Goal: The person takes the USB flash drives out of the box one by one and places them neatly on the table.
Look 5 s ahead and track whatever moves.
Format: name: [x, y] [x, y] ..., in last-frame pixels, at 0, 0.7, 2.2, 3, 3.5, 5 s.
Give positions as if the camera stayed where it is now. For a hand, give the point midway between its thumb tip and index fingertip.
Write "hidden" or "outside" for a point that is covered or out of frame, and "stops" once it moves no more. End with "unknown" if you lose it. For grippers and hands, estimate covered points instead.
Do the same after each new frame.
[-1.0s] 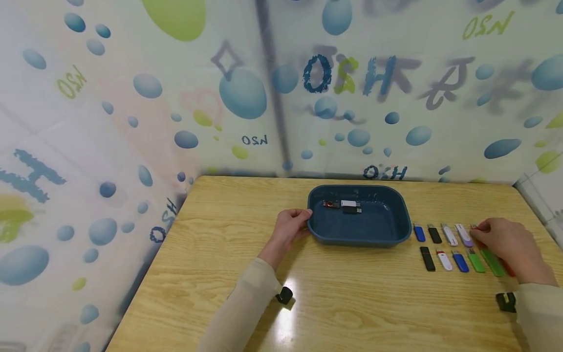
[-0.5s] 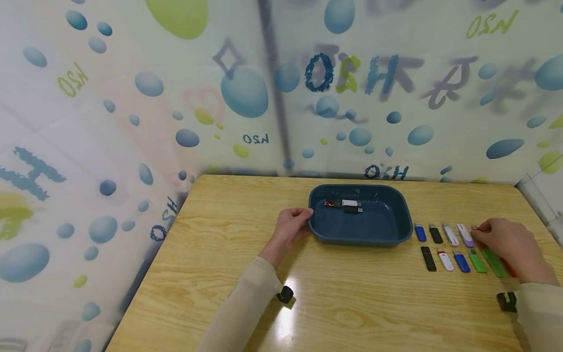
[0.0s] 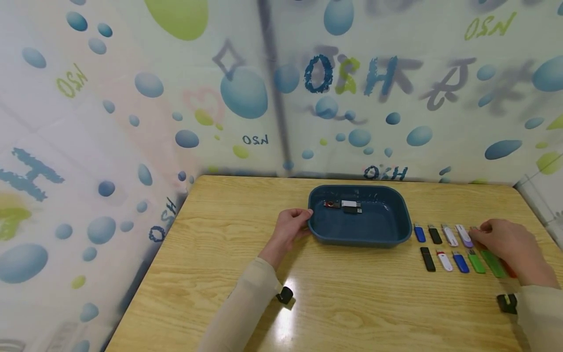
black USB flash drive: [351, 210] [351, 210] [349, 211] [355, 210] [357, 209] [419, 202]

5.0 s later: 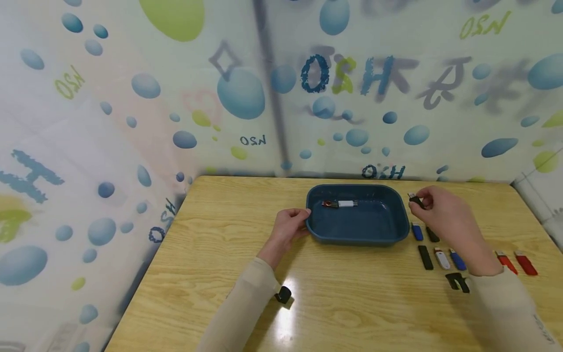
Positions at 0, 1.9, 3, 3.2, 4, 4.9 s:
black USB flash drive: [416, 200] [496, 229] [493, 233] [493, 237] hidden [493, 237]
right hand: [410, 204] [497, 232] [494, 239] [497, 234] [448, 203] [346, 204]

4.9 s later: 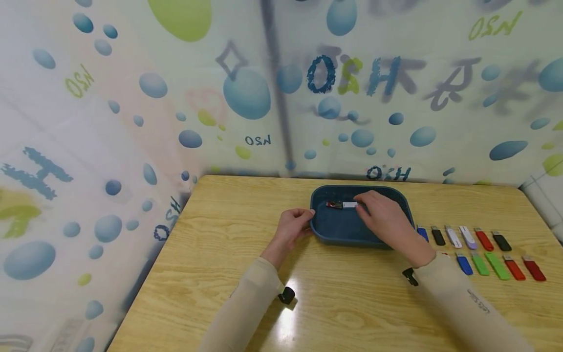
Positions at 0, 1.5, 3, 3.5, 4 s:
dark red and silver swivel USB flash drive: [334, 205] hidden [372, 205] [409, 207] [452, 208]
right hand: [351, 205] [327, 208] [363, 209] [396, 212] [437, 212]

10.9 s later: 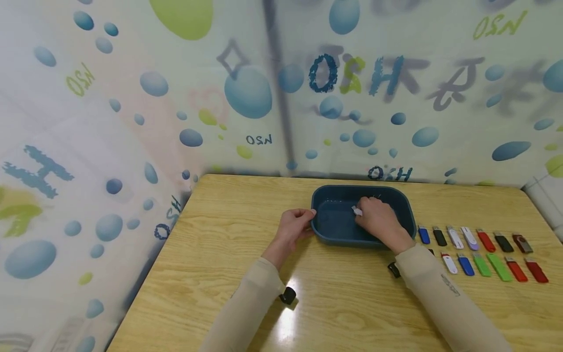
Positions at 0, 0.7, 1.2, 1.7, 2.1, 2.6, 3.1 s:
white USB flash drive: [357, 210] [380, 201] [415, 194] [427, 200] [425, 205] [418, 208] [418, 209]
right hand: [355, 215] [374, 203] [408, 195] [423, 203] [421, 208] [414, 214] [414, 217]

